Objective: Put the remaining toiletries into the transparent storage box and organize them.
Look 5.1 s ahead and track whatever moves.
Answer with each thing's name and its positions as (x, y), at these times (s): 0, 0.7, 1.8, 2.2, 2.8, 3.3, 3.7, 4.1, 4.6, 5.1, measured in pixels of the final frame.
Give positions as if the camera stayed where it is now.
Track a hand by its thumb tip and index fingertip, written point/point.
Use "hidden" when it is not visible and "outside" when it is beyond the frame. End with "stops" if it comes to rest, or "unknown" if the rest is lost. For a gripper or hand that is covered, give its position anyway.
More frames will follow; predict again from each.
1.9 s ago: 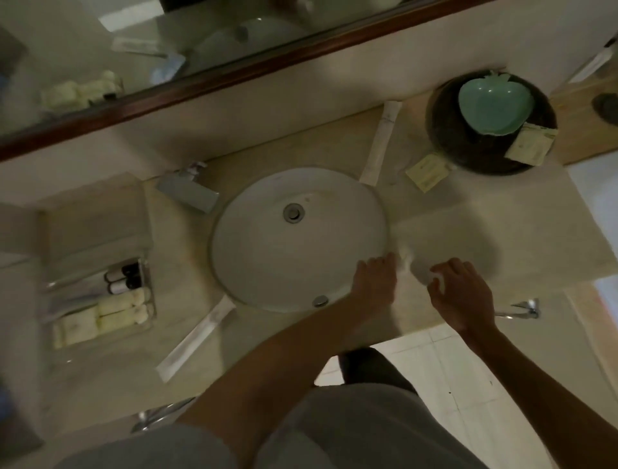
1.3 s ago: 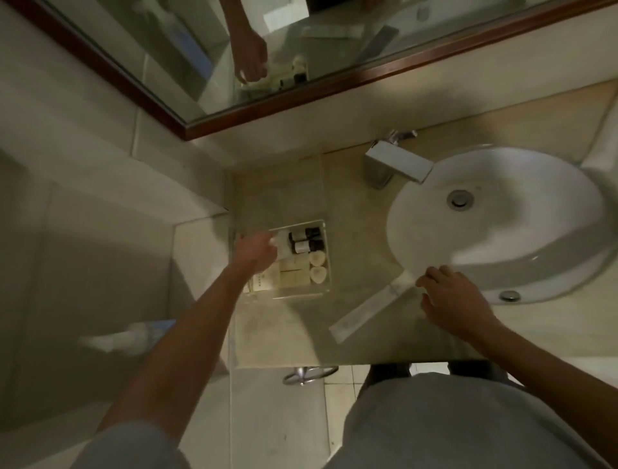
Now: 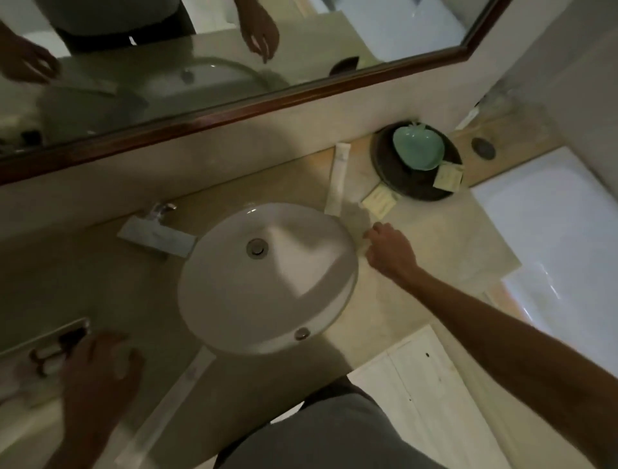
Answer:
pale yellow sachet: (379, 202) (379, 202) (379, 202) (379, 202) (396, 225) (394, 233) (396, 263) (410, 273) (415, 277) (375, 302)
pale yellow sachet: (448, 176) hidden (394, 247) (390, 262) (390, 264) (390, 264) (392, 278) (394, 292) (413, 288) (374, 311)
left hand: (130, 350)/(120, 345) (340, 259)/(336, 246) (340, 271)/(339, 254) (334, 275)/(333, 260) (319, 285)/(317, 270) (325, 288)/(323, 274) (327, 294)/(324, 281) (376, 289)/(349, 268) (410, 310)/(396, 274) (364, 318)/(363, 286)
right hand: (373, 252)/(369, 241) (440, 178)/(445, 165) (404, 252)/(402, 231) (407, 283)/(407, 260) (399, 245)/(396, 226) (388, 249)/(388, 225) (397, 286)/(391, 251) (404, 287)/(426, 258) (454, 282)/(458, 276) (397, 290)/(394, 280)

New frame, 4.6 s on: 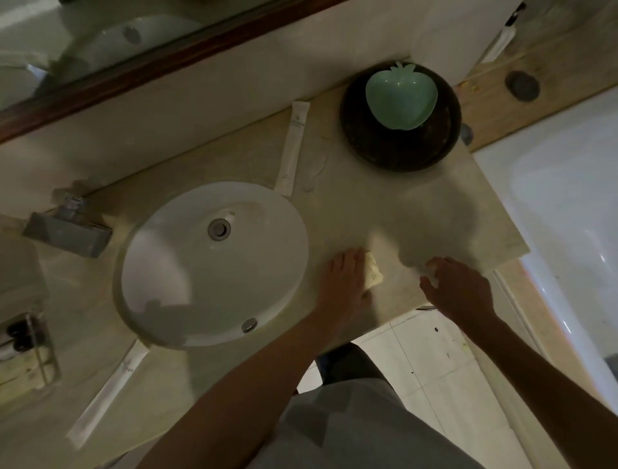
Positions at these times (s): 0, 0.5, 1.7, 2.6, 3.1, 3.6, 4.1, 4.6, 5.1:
pale yellow sachet: (370, 270) (322, 297) outside (12, 374) (12, 380) (6, 381) outside stops
pale yellow sachet: (372, 280) (324, 305) outside stops
long white toiletry packet: (108, 394) (108, 394) (108, 394) (108, 394) (108, 394) (108, 394) (117, 402) outside outside
left hand: (366, 306)/(357, 262) (312, 312)/(315, 276) (2, 409)/outside (19, 398)/(3, 362) (4, 410)/(2, 367) (1, 409)/outside (104, 420)/(110, 403) outside outside
right hand: (421, 276)/(429, 268) (341, 287)/(342, 274) (129, 384)/(133, 372) (120, 381)/(121, 371) (134, 381)/(135, 371) (140, 381)/(142, 370) (135, 377)/(137, 368) (118, 389)/(118, 380) (144, 377)/(145, 367)

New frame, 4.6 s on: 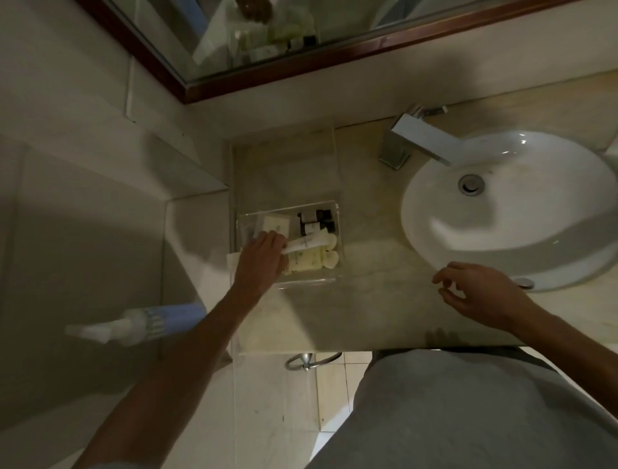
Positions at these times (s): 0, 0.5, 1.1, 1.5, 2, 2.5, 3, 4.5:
long white toiletry packet: hidden outside outside outside (556, 151) (380, 246) (288, 252) (290, 264)
left hand: (282, 259)/(280, 248) (297, 253)/(292, 243) (313, 248)/(283, 229) (381, 236)/(350, 218) (458, 230)/(433, 210) (352, 259)/(361, 237) (297, 277)/(285, 252) (238, 253)/(239, 265)
right hand: (441, 289)/(433, 282) (466, 288)/(459, 281) outside outside (603, 150)/(597, 144) (418, 249)/(419, 227) (370, 280)/(370, 259) (337, 245)/(345, 259)

